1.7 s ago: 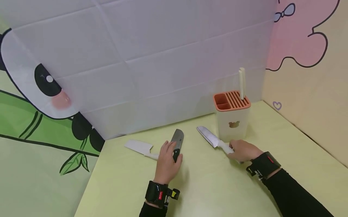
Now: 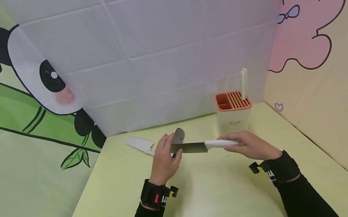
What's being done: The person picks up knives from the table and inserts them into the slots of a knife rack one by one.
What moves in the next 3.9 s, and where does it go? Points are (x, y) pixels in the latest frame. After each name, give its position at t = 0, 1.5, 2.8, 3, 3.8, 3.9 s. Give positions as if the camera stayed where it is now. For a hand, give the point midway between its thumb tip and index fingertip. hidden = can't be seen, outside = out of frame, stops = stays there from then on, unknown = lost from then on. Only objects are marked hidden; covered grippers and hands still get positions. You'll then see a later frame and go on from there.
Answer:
white-handled knife with gray blade: (206, 146) (215, 134) (218, 134) (220, 132) (262, 84) (264, 74)
left hand: (173, 141) (185, 153) (192, 155) (192, 155) (203, 127) (205, 122)
right hand: (217, 144) (224, 122) (220, 126) (223, 124) (266, 73) (269, 63)

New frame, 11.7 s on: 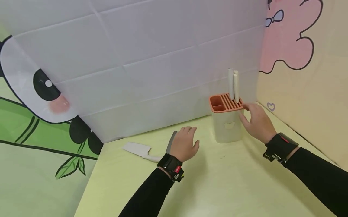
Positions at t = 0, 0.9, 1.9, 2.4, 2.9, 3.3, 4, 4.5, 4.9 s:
black-handled knife: (170, 143) (170, 143) (173, 150) (173, 151) (175, 149) (177, 147) (184, 140) (193, 136) (200, 135)
left hand: (192, 134) (166, 165) (168, 166) (168, 166) (171, 164) (173, 162) (183, 157) (193, 155) (200, 158)
right hand: (235, 111) (216, 156) (216, 159) (216, 159) (211, 151) (197, 146) (196, 142) (192, 140) (192, 141)

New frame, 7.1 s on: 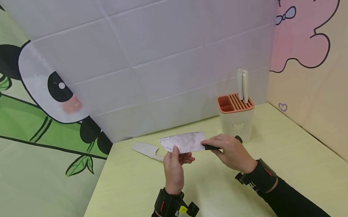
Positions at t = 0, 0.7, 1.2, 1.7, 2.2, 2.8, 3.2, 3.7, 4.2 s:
black-handled knife: (199, 143) (200, 143) (195, 138) (201, 135) (205, 135) (208, 135) (224, 127) (248, 114) (259, 92)
left hand: (176, 146) (175, 147) (168, 145) (180, 146) (184, 146) (188, 150) (188, 151) (187, 138) (208, 127)
right hand: (201, 147) (203, 146) (221, 121) (218, 123) (215, 127) (218, 127) (233, 118) (249, 101) (256, 76)

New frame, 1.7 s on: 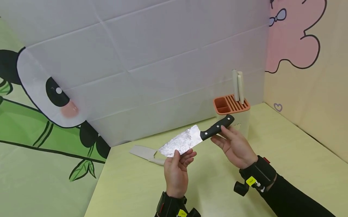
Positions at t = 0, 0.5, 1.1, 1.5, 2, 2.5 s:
black-handled knife: (198, 136) (201, 137) (205, 137) (220, 128) (243, 115) (253, 93)
left hand: (177, 148) (181, 148) (185, 152) (185, 153) (184, 140) (205, 129)
right hand: (215, 124) (211, 128) (215, 128) (229, 119) (244, 102) (250, 77)

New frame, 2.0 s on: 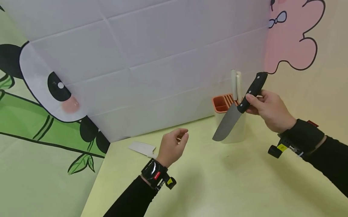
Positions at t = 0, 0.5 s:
black-handled knife: (239, 109) (249, 88)
left hand: (184, 133) (203, 123)
right hand: (241, 97) (246, 73)

